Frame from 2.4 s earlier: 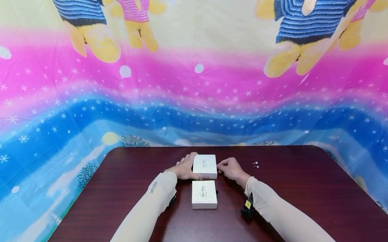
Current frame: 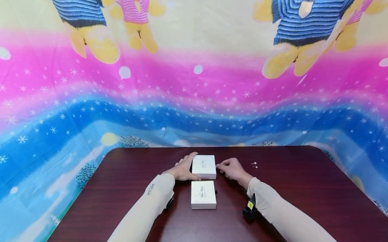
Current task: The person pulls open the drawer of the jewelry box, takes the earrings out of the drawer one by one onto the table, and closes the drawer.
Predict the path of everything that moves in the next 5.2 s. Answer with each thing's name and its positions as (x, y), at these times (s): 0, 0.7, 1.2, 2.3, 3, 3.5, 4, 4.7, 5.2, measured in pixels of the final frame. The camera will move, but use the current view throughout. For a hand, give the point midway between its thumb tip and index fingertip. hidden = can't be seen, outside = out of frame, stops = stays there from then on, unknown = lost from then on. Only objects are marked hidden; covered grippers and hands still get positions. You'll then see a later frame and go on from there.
left hand: (201, 165) (200, 165) (199, 165) (196, 165) (194, 167) (192, 169) (194, 175) (196, 183) (198, 188)
right hand: (219, 168) (224, 167) (227, 167) (230, 168) (230, 173) (230, 178) (230, 185) (227, 192) (224, 194)

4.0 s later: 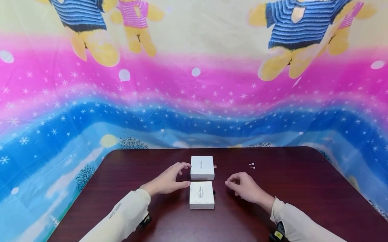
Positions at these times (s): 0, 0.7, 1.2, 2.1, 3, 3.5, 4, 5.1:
left hand: (193, 175) (194, 183) (196, 188) (198, 196) stops
right hand: (227, 185) (224, 191) (222, 194) (217, 195) (218, 198) stops

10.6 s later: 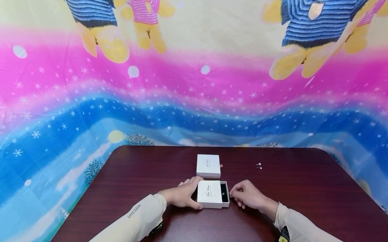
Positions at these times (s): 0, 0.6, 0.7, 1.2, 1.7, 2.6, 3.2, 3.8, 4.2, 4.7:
right hand: (233, 197) (234, 197) (234, 197) (235, 197) (236, 197) (238, 197) stops

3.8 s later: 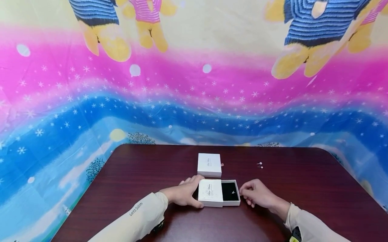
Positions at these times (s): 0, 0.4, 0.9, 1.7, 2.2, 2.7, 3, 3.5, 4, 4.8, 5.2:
right hand: (242, 195) (242, 195) (242, 196) (245, 196) (247, 197) (249, 196) (249, 196) (250, 196) (250, 196) (255, 193) (257, 189)

